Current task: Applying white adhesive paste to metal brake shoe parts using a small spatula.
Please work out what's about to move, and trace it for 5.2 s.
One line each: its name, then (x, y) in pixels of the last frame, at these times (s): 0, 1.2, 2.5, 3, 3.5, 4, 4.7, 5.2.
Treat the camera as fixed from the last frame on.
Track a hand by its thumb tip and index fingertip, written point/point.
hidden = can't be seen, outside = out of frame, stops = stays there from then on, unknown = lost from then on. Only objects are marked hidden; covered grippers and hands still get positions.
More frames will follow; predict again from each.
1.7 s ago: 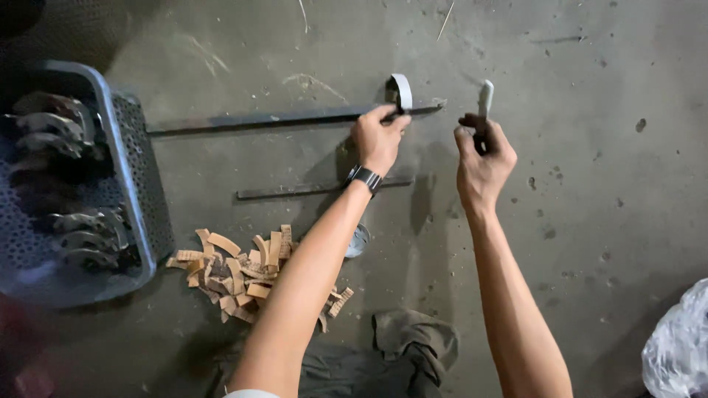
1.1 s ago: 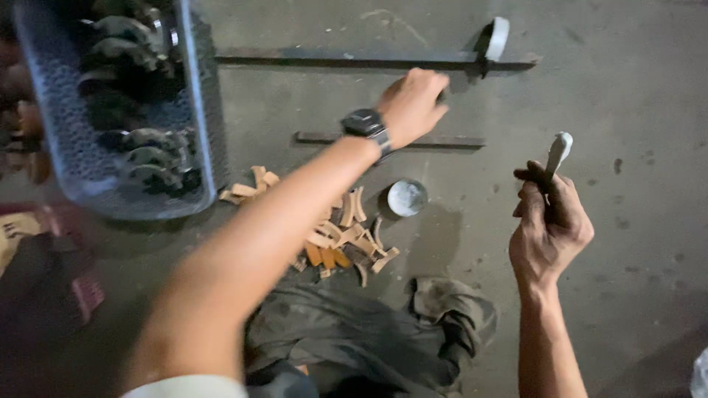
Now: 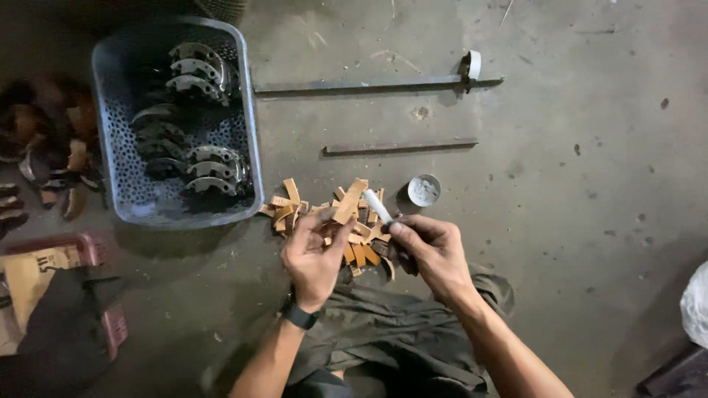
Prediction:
small spatula with dark handle: (384, 216) (430, 198) (394, 234) (455, 188) (451, 201) (425, 211) (410, 211) (435, 234)
curved tan brake lining: (350, 201) (378, 238) (377, 211) (371, 158) (392, 91) (415, 21) hidden hidden
curved metal brake shoe: hidden hidden hidden hidden hidden hidden (128, 117) (379, 223)
left hand: (348, 226)/(332, 210) (356, 233)/(358, 216) (368, 238)/(353, 234) (359, 183)/(347, 174) (402, 34)/(396, 46) (104, 88)/(96, 92) (132, 135)/(143, 134) (383, 259)/(379, 241)
right hand: (398, 226)/(389, 232) (434, 212)/(430, 208) (405, 245)/(403, 237) (458, 200)/(454, 199) (456, 213)/(453, 211) (429, 220)/(438, 210) (418, 218)/(425, 207) (454, 243)/(446, 242)

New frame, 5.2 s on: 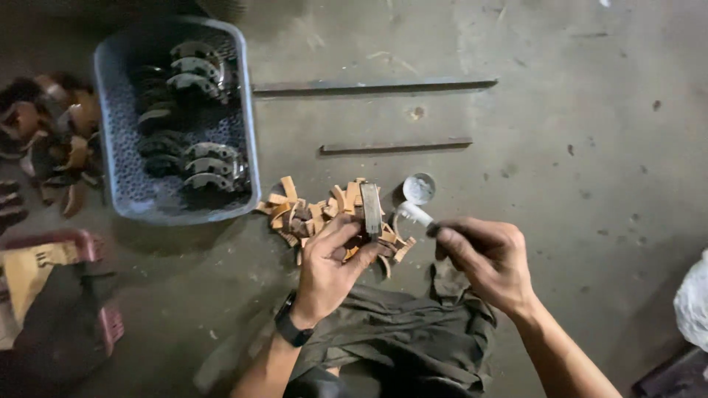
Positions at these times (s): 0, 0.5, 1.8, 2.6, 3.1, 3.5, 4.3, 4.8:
small spatula with dark handle: (427, 223) (414, 234) (435, 232) (497, 188) (512, 197) (504, 207) (442, 220) (441, 218)
blue plastic basket: (177, 119) (177, 119) (177, 119) (177, 119) (177, 119) (177, 119) (191, 115) (185, 155)
curved metal brake shoe: (371, 209) (387, 223) (404, 240) (463, 94) (464, 77) (468, 69) stops
left hand: (377, 247)/(373, 230) (391, 262)/(386, 246) (392, 275)/(386, 256) (459, 115)/(450, 113) (471, 95)/(460, 99) (350, 118)/(339, 104) (194, 207)/(193, 207) (195, 248)/(188, 238)
right hand: (446, 231)/(438, 231) (423, 245)/(420, 251) (452, 239)/(445, 236) (497, 203)/(490, 199) (509, 211)/(502, 210) (502, 217)/(495, 218) (441, 233)/(439, 232) (442, 230)/(439, 231)

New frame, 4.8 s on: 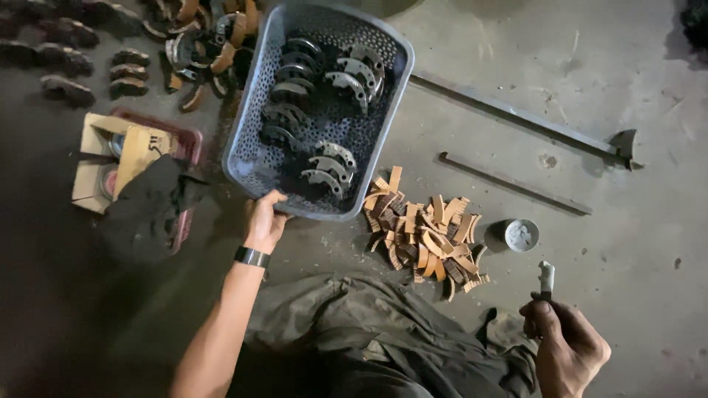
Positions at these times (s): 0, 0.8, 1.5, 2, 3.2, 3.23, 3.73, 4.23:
small spatula with dark handle: (545, 290) (529, 254) (548, 247) (507, 236) (510, 228) (513, 227) (551, 228) (530, 247)
blue plastic basket: (319, 111) (310, 142) stops
curved tan brake lining: hidden hidden (441, 180) (529, 213) (514, 268) (515, 267) (530, 232) (527, 224)
left hand: (281, 195)/(278, 183) (337, 285)/(331, 276) (404, 180)/(410, 176) (484, 235)/(480, 220) (497, 244)/(512, 227) (497, 244)/(513, 229) (493, 251)/(489, 232) (491, 242)/(484, 227)
right hand: (543, 302)/(537, 300) (530, 267)/(533, 258) (553, 263)/(547, 257) (517, 250)/(500, 256) (521, 252)/(514, 238) (524, 250)/(518, 237) (552, 249)/(537, 245) (540, 264)/(533, 260)

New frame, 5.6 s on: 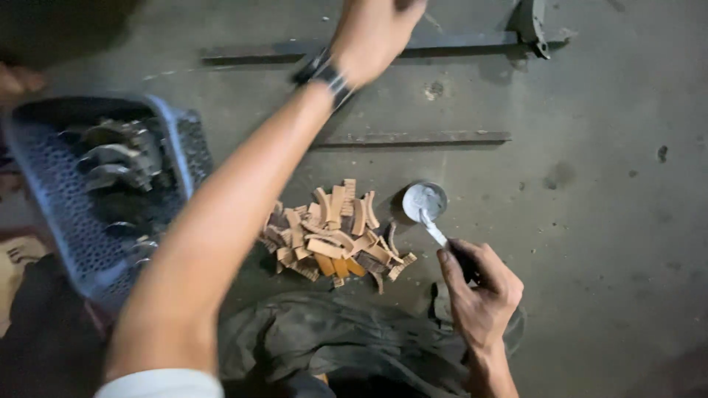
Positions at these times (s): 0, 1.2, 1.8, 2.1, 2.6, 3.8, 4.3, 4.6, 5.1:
small spatula with dark handle: (440, 238) (387, 268) (376, 279) (407, 245) (361, 255) (384, 276) (448, 237) (420, 251) (433, 232)
curved tan brake lining: hidden (350, 221) (364, 231) (368, 235) (367, 277) (364, 238) (356, 146) hidden hidden
left hand: (401, 29)/(396, 16) (332, 270)/(321, 247) (345, 284)/(326, 281) (350, 289)/(330, 285) (357, 275)/(375, 249) (351, 282)/(328, 281) (348, 169)/(333, 160) outside (354, 15)/(349, 23)
right hand: (446, 252)/(456, 243) (399, 287)/(388, 286) (396, 296)/(396, 287) (428, 267)/(423, 264) (380, 282)/(377, 263) (401, 294)/(402, 283) (455, 256)/(449, 260) (433, 266)/(433, 263) (441, 244)/(448, 235)

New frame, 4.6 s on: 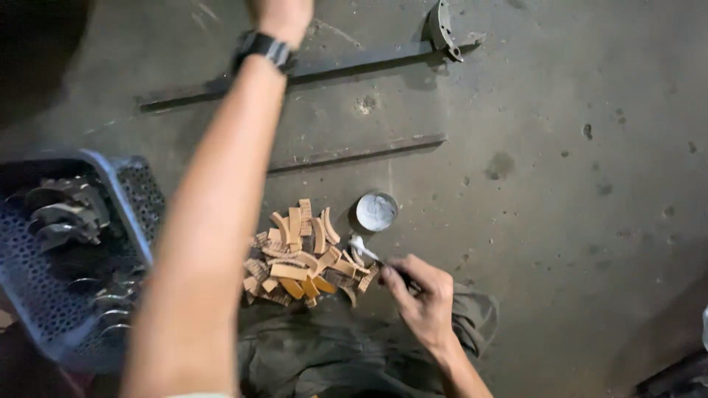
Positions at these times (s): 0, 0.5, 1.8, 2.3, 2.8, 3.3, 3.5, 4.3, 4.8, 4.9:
small spatula with dark handle: (374, 258) (381, 237) (313, 269) (321, 269) (362, 324) (364, 320) (374, 333) (381, 318) (403, 304) (374, 326)
curved metal brake shoe: hidden hidden (64, 218) (103, 301) (298, 299) (317, 326) (311, 325) (338, 349) (335, 329) (337, 330)
left hand: outside (265, 45)/(263, 52) (62, 223)/(63, 221) (109, 326)/(116, 317) (308, 352)/(309, 328) (323, 380)/(318, 347) (320, 378)/(317, 352) (333, 391)/(326, 363) (331, 380)/(328, 351) (330, 379)/(332, 351)
right hand: (388, 270)/(388, 267) (390, 247)/(395, 238) (325, 282)/(328, 267) (337, 281)/(337, 267) (386, 343)/(386, 338) (388, 338)/(386, 325) (398, 351)/(396, 337) (405, 336)/(400, 325) (418, 324)/(412, 320) (397, 341)/(392, 337)

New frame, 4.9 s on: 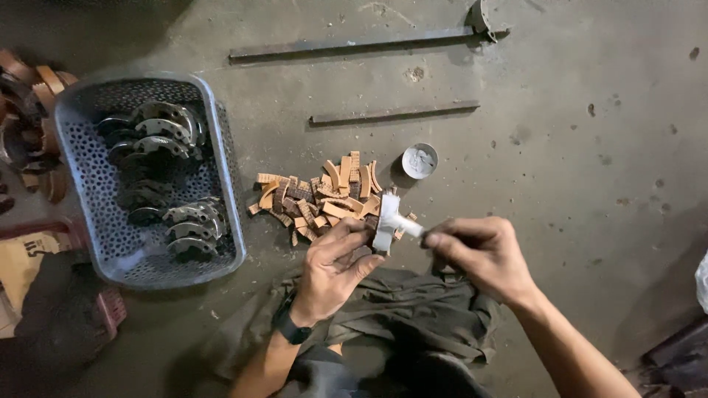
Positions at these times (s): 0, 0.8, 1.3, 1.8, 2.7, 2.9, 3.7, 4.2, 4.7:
small spatula with dark handle: (414, 230) (424, 219) (405, 240) (421, 219) (505, 194) (512, 182) (390, 150) (328, 175) (329, 221)
curved metal brake shoe: (386, 223) (384, 220) (378, 213) (390, 232) (465, 24) (462, 23) (472, 30) (478, 35) (478, 35)
curved metal brake shoe: hidden hidden hidden hidden hidden hidden hidden (150, 219) (255, 217)
left hand: (380, 261)/(381, 241) (378, 258)/(377, 237) (378, 251)/(372, 231) (382, 264)/(376, 244) (474, 41)/(465, 41) (473, 43)/(460, 48) (99, 191)/(89, 193) (171, 221)/(166, 232) (270, 255)/(268, 243)
right hand: (434, 239)/(428, 241) (444, 233)/(438, 227) (429, 247)/(428, 244) (436, 226)/(435, 228) (507, 206)/(491, 210) (514, 195)/(497, 199) (403, 166)/(402, 173) (346, 189)/(345, 188) (351, 228)/(346, 208)

